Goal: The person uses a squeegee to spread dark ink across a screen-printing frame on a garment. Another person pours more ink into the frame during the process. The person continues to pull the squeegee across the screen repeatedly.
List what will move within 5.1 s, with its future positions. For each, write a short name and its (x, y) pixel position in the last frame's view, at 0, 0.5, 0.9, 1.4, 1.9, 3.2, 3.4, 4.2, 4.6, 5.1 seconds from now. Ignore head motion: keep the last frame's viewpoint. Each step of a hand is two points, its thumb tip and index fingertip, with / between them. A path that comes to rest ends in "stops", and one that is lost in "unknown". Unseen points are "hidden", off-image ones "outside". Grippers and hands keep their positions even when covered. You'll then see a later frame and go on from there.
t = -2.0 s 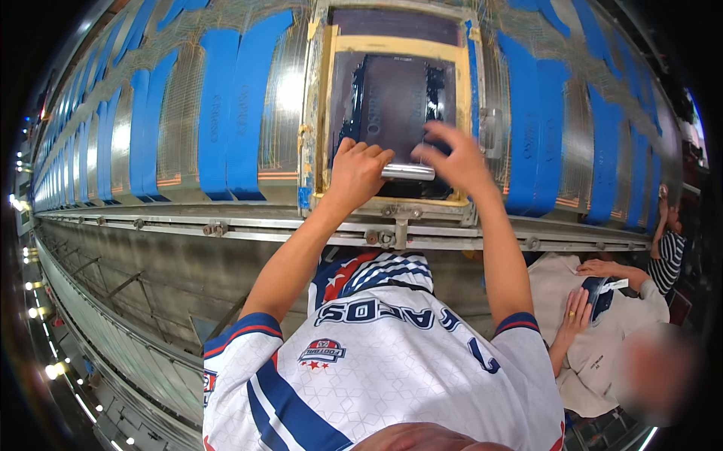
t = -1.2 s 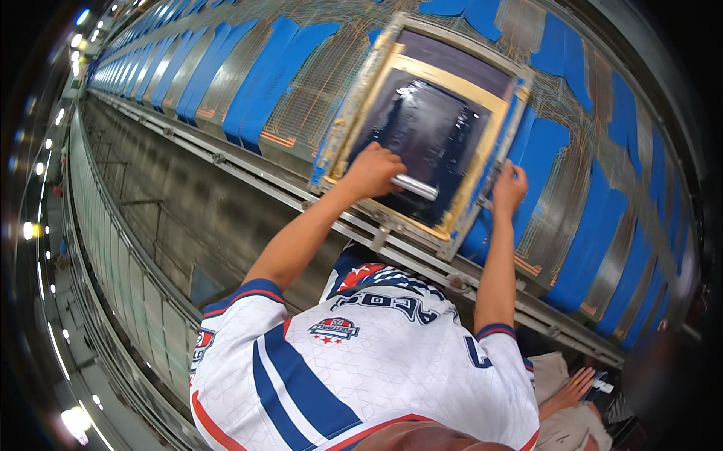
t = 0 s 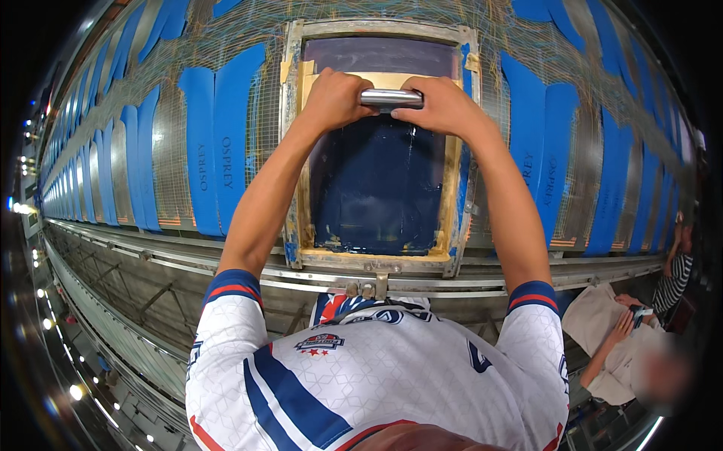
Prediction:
metal-handled squeegee: (390, 99) (380, 224) (390, 109) (388, 125) (391, 170) (396, 221) (386, 228) (251, 242) (240, 146) (234, 127)
screen-printing frame: (382, 147) (382, 147) (382, 147) (382, 147) (382, 147) (385, 144) (383, 148) (246, 149) (242, 155) (242, 155)
left hand: (374, 113)/(367, 96) (365, 223)/(365, 220) (381, 125)/(375, 110) (381, 138)/(373, 126) (378, 178)/(371, 168) (369, 226)/(373, 216) (366, 236)/(363, 229) (243, 246)/(235, 238) (231, 160)/(224, 147) (227, 139)/(221, 131)
right hand: (400, 109)/(409, 96) (398, 230)/(397, 220) (408, 125)/(412, 112) (403, 139)/(408, 127) (406, 179)/(411, 171) (496, 138)/(500, 143) (505, 138)/(504, 146) (350, 125)/(359, 126) (312, 127)/(333, 123) (244, 136)/(252, 125)

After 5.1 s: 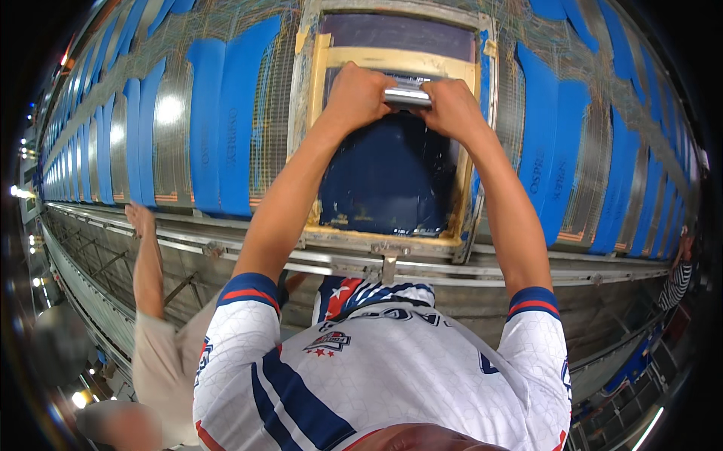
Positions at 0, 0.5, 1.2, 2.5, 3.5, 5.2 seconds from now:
metal-handled squeegee: (404, 97) (404, 132) (396, 184) (400, 204) (220, 183) (270, 112)
screen-printing frame: (392, 130) (392, 130) (392, 130) (392, 130) (231, 112) (255, 119)
left hand: (392, 108)/(386, 97) (387, 139)/(386, 130) (382, 187)/(380, 181) (379, 207)/(380, 197) (216, 190)/(212, 184) (262, 117)/(254, 111)
right hand: (415, 109)/(425, 100) (419, 144)/(426, 136) (410, 190)/(413, 180) (419, 202)/(428, 178) (330, 84)/(339, 82) (279, 113)/(283, 104)

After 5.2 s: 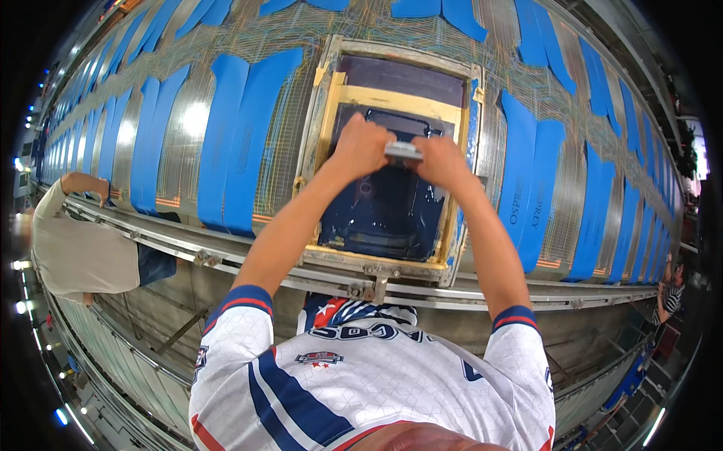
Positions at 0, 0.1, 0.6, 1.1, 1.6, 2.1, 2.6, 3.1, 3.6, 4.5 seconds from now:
metal-handled squeegee: (401, 152) (404, 114) (387, 227) (405, 111) (400, 205) (397, 197) (348, 177) (264, 164) (257, 173) (253, 102)
screen-printing frame: (391, 158) (391, 158) (391, 158) (391, 158) (391, 158) (391, 158) (391, 158) (391, 158) (252, 139) (253, 139)
left hand: (389, 153)/(383, 145) (394, 129)/(389, 118) (374, 226)/(373, 222) (395, 124)/(389, 112) (383, 206)/(378, 209) (391, 211)/(385, 198) (343, 194)/(335, 181) (260, 182)/(254, 167) (250, 189)/(247, 174) (245, 112)/(241, 103)
right hand: (410, 157)/(417, 149) (411, 126)/(419, 119) (399, 230)/(402, 224) (413, 124)/(420, 117) (405, 216)/(408, 202) (466, 153)/(471, 143) (463, 119)/(465, 119) (368, 111)/(381, 113) (351, 116)/(356, 117) (333, 244)/(337, 239)

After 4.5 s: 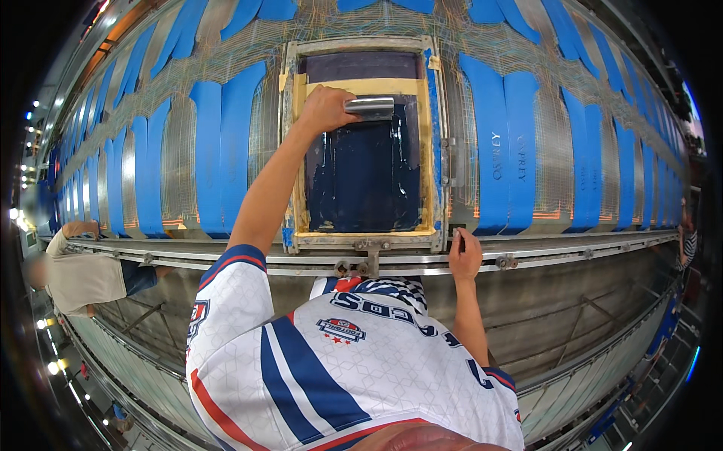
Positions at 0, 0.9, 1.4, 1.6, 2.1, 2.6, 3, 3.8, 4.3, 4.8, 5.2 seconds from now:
metal-handled squeegee: (366, 107) (395, 195) (312, 174) (317, 178) (363, 140) (364, 103) (368, 203) (369, 104) (371, 209) (370, 98) (365, 188)
left hand: (359, 117)/(350, 108) (378, 186)/(397, 188) (315, 196)/(301, 194) (324, 197)/(313, 198) (354, 149)/(350, 141) (356, 109)/(353, 101) (355, 205)/(356, 198) (358, 113)/(352, 108) (355, 213)/(356, 207) (360, 107)/(355, 101) (351, 191)/(354, 183)
right hand: (458, 234)/(460, 229) (455, 226)/(456, 220) (450, 224)/(451, 218) (450, 225)/(451, 219) (446, 192)/(449, 183) (376, 111)/(384, 105) (385, 204)/(385, 194) (381, 113)/(388, 106) (387, 214)/(388, 203) (381, 109)/(388, 101) (386, 193)/(385, 185)

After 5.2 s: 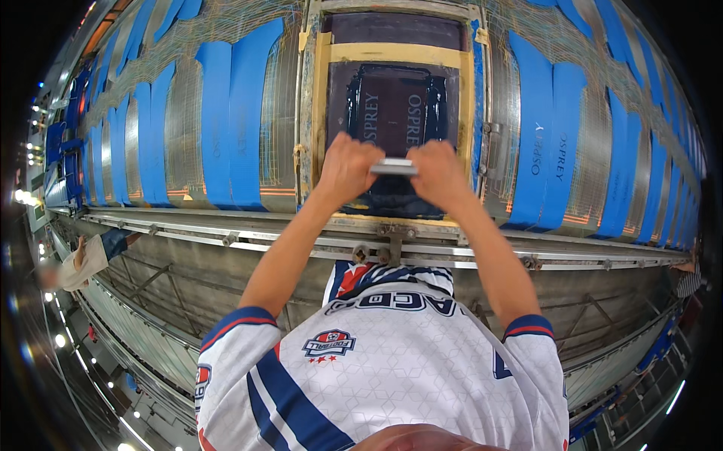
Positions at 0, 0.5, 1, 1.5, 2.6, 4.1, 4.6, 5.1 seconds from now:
metal-handled squeegee: (392, 167) (396, 179) (261, 156) (234, 187) (221, 160) (183, 134) (170, 115) (149, 102)
screen-printing frame: (392, 113) (387, 108) (262, 104) (232, 109) (214, 99) (203, 86) (197, 78) (179, 64)
left hand: (377, 169)/(381, 161) (366, 181)/(374, 173) (250, 163)/(246, 156) (224, 190)/(219, 184) (208, 162)/(207, 162) (182, 147)/(175, 143) (166, 121)/(178, 117) (138, 114)/(154, 110)
right hand: (415, 174)/(415, 165) (495, 104)/(498, 108) (361, 77)/(368, 80) (325, 82)/(336, 82) (233, 165)/(232, 156) (285, 49)/(310, 56) (273, 35)/(290, 40) (272, 28)/(286, 34)

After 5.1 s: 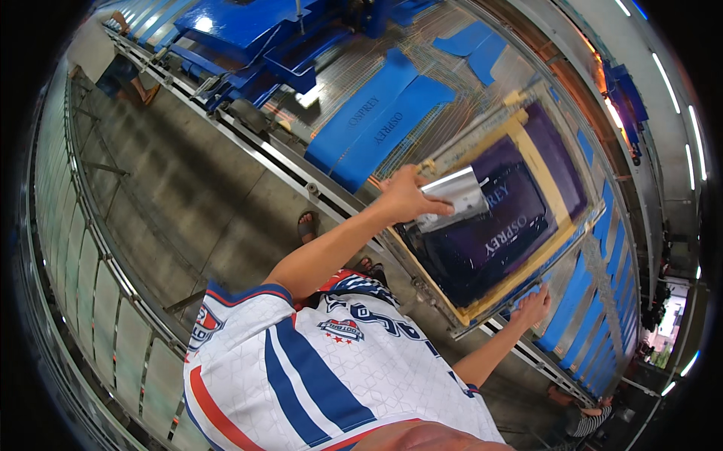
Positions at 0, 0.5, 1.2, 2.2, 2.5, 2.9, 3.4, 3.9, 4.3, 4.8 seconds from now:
metal-handled squeegee: (451, 198) (139, 242) (92, 308) (202, 365) (225, 344) (251, 342) (267, 295) (260, 314) (258, 323) (258, 315)
screen-printing frame: (497, 212) (180, 163) (95, 232) (229, 396) (252, 374) (252, 346) (251, 329) stops
left hand: (450, 214)/(414, 176) (141, 249)/(139, 247) (91, 311)/(93, 306) (204, 373)/(203, 359) (228, 351)/(228, 340) (244, 338)/(243, 338) (258, 297)/(255, 291) (243, 309)/(255, 312) (249, 320)/(251, 320) (251, 314)/(250, 312)
right hand: (546, 284)/(543, 287) (294, 139)/(303, 128) (117, 171)/(126, 161) (322, 375)/(331, 368) (339, 349)/(347, 344) (329, 316)/(336, 309) (332, 312)/(339, 307) (334, 306)/(341, 302) (325, 307)/(334, 302) (319, 302)/(332, 296)

